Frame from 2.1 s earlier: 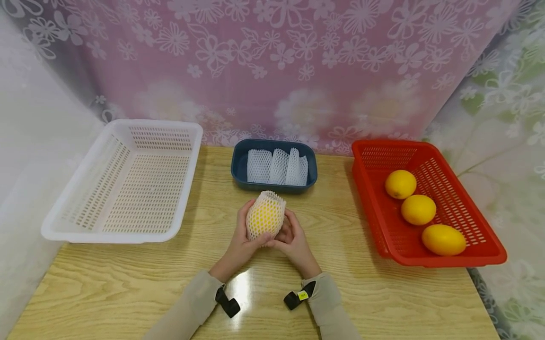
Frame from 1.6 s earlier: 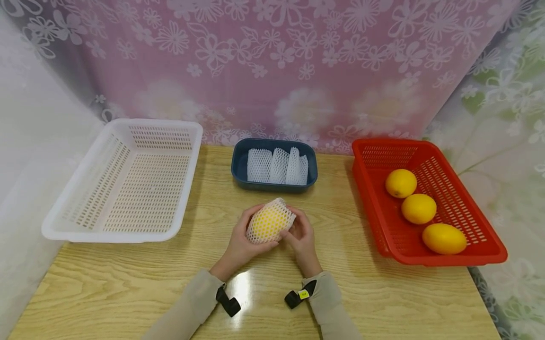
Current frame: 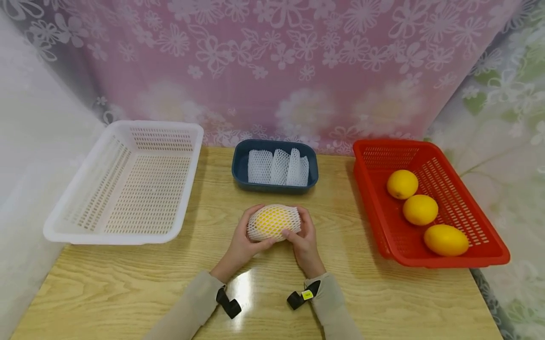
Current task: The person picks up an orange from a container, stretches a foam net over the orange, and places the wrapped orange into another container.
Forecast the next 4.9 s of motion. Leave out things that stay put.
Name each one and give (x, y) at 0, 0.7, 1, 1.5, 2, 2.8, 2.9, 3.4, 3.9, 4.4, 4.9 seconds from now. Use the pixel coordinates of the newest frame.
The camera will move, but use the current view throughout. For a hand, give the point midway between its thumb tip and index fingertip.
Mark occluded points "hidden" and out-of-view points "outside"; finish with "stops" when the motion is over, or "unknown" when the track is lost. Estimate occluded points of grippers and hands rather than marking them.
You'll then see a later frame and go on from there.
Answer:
orange in white foam net: (272, 222) (271, 223) (273, 225) (270, 230) (251, 231) (155, 126) (157, 129) (172, 150) (175, 158) (170, 158) (170, 158)
left hand: (274, 220) (274, 220) (276, 223) (279, 230) (258, 229) (162, 128) (166, 131) (175, 150) (180, 159) (186, 148) (215, 128)

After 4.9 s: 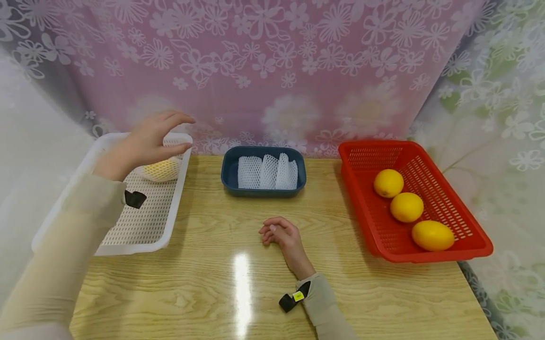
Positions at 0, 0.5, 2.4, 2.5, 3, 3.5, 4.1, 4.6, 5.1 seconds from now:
yellow orange: (407, 208) (407, 208) (401, 207) (402, 206) (416, 193) (385, 183) (305, 212) (266, 241) (259, 244)
left hand: (200, 136) (254, 205) (272, 241) (272, 241) (272, 242) (273, 242) (271, 239) stops
right hand: (274, 225) (276, 223) (398, 201) (400, 200) (414, 185) (378, 177) (305, 210) (267, 239) (259, 243)

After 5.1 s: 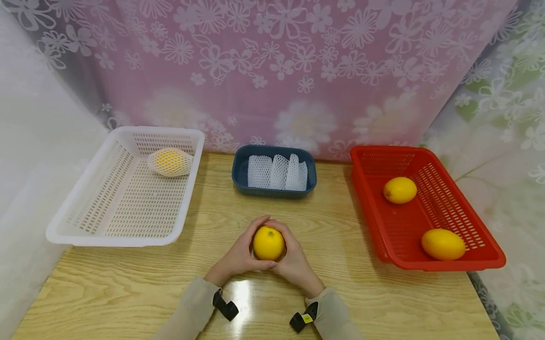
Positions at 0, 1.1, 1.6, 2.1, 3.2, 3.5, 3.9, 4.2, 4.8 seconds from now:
white foam net: (296, 174) (296, 174) (296, 174) (296, 174) (299, 163) (301, 159) (299, 153) (298, 160) (272, 205)
left hand: (278, 238) (282, 243) (282, 243) (282, 243) (282, 243) (282, 244) (282, 244) (282, 244) (264, 215)
right hand: (269, 242) (294, 229) (305, 187) (292, 173) (305, 165) (308, 159) (310, 157) (310, 166) (292, 217)

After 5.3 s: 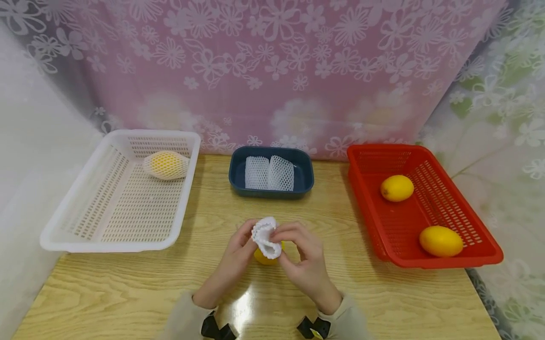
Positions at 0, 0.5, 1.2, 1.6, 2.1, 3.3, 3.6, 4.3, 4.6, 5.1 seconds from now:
yellow orange: (266, 256) (266, 256) (266, 256) (266, 256) (266, 256) (266, 256) (266, 256) (271, 248) stops
white foam net: (267, 238) (281, 256) (285, 261) (288, 256) (279, 255) (268, 241) (269, 245) stops
left hand: (272, 227) (275, 238) (277, 242) (278, 241) (269, 246) (257, 220) (260, 223) (262, 225) (262, 226) (260, 222)
right hand: (280, 243) (285, 233) (283, 237) (292, 225) (283, 225) (288, 221) (287, 225) (288, 231) stops

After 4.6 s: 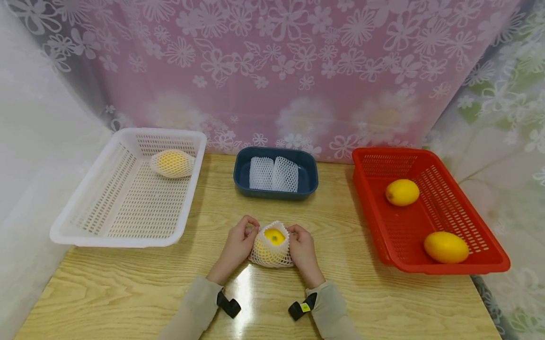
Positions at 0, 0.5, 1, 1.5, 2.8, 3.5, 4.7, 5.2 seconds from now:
yellow orange: (272, 245) (274, 246) (272, 245) (273, 243) (266, 237) (264, 235) (270, 234) (275, 230)
white foam net: (272, 247) (272, 249) (272, 248) (273, 248) (266, 240) (262, 239) (270, 240) (274, 237)
left hand: (265, 227) (264, 222) (281, 237) (283, 247) (279, 239) (275, 236) (281, 241) (268, 221)

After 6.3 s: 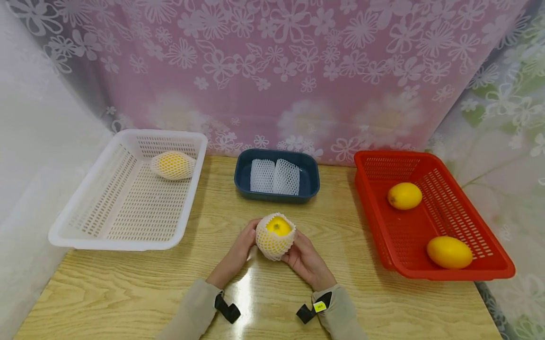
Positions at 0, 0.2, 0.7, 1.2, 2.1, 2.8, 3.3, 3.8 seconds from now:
yellow orange: (275, 235) (274, 234) (274, 234) (273, 234) (262, 239) (265, 239) (265, 239) (259, 232)
white foam net: (274, 239) (274, 239) (274, 238) (273, 238) (262, 240) (265, 240) (266, 240) (260, 232)
left hand: (269, 222) (269, 221) (266, 221) (267, 222) (266, 231) (272, 231) (275, 233) (268, 227)
right hand: (291, 227) (291, 227) (291, 229) (291, 227) (282, 238) (285, 241) (285, 240) (289, 233)

